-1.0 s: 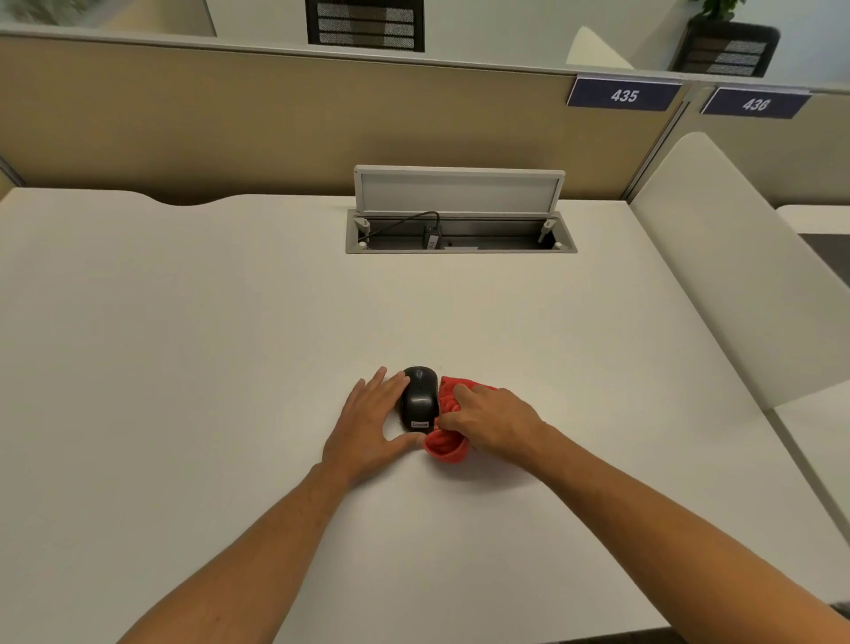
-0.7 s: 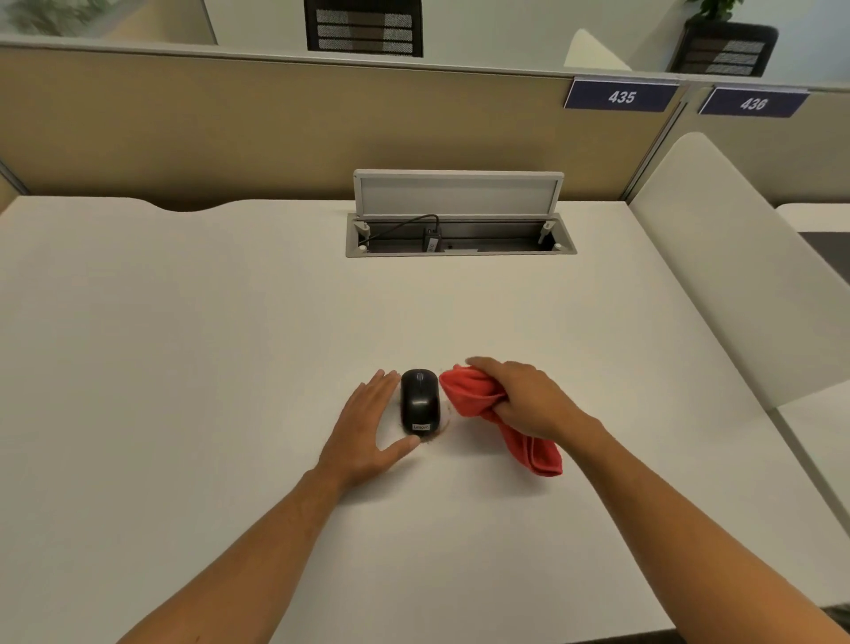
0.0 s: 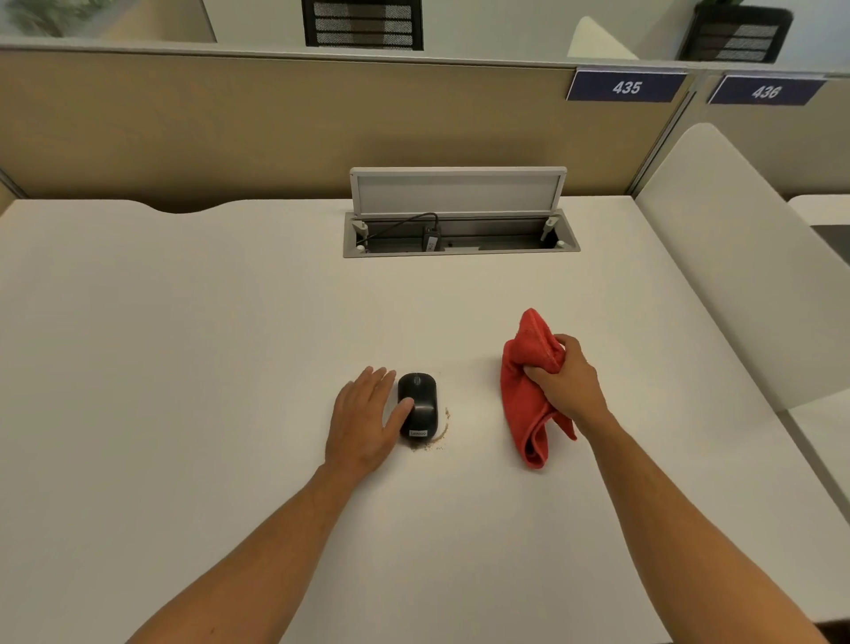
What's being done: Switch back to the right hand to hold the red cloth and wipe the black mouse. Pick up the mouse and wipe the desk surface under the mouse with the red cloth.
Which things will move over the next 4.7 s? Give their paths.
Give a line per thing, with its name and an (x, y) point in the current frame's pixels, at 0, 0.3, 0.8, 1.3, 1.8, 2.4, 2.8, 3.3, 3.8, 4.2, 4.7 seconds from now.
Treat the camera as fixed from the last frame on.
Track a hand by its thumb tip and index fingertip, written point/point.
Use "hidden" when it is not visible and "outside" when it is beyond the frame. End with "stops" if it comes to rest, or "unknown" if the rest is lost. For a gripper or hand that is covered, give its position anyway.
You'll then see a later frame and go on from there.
black computer mouse: (418, 405) (418, 405) (418, 405) (418, 405) (422, 399) (344, 412) (328, 447) (338, 496) (333, 500) (342, 485) (373, 398)
red cloth: (530, 386) (544, 390) (559, 394) (569, 396) (526, 378) (448, 385) (402, 502) outside outside (468, 581) (507, 418)
left hand: (404, 399)/(390, 374) (382, 396)/(377, 376) (380, 396)/(374, 371) (409, 392)/(377, 367) (444, 412)/(399, 368) (359, 436)/(323, 387) (341, 474)/(308, 422) (347, 526)/(319, 473) (348, 526)/(310, 475) (365, 502)/(313, 461) (393, 411)/(350, 380)
right hand: (529, 366)/(551, 339) (545, 365)/(578, 349) (537, 375)/(568, 332) (528, 391)/(564, 355) (487, 379)/(502, 338) (419, 405)/(403, 362) (364, 537)/(338, 486) outside outside (512, 567)/(483, 543) (531, 415)/(521, 393)

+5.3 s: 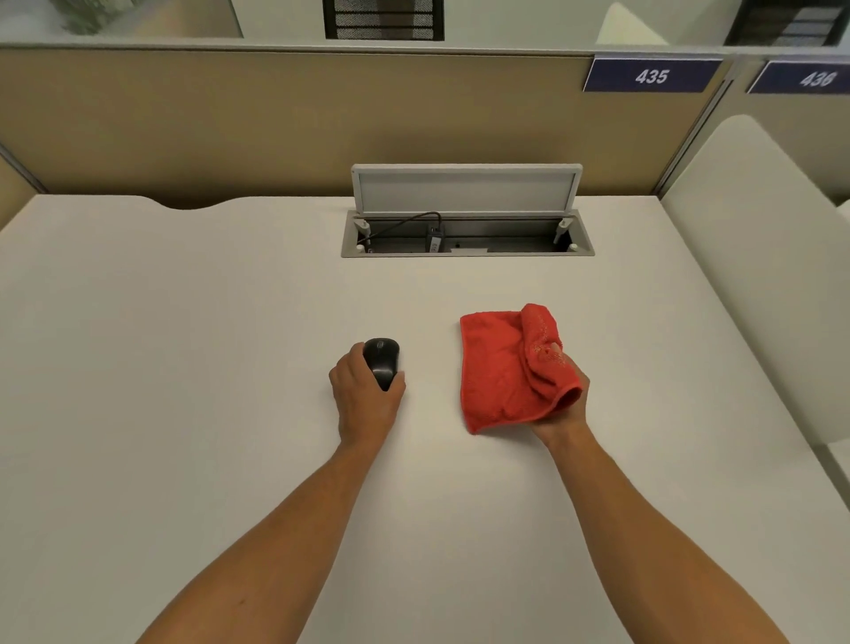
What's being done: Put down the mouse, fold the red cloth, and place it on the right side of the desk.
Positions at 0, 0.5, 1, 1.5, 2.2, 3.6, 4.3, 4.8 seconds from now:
red cloth: (515, 369) (522, 371) (474, 367) (490, 368) (477, 359) (541, 328) (558, 316) (561, 305)
left hand: (402, 376)/(364, 348) (325, 362)/(320, 358) (334, 368)/(321, 354) (335, 367)/(323, 353) (343, 368)/(328, 345) stops
right hand: (545, 350)/(524, 337) (537, 349)/(571, 337) (491, 339)/(510, 322) (516, 356)/(529, 354) (494, 341)/(495, 333) (552, 311)/(555, 313) (541, 307)/(560, 284) (535, 296)/(560, 272)

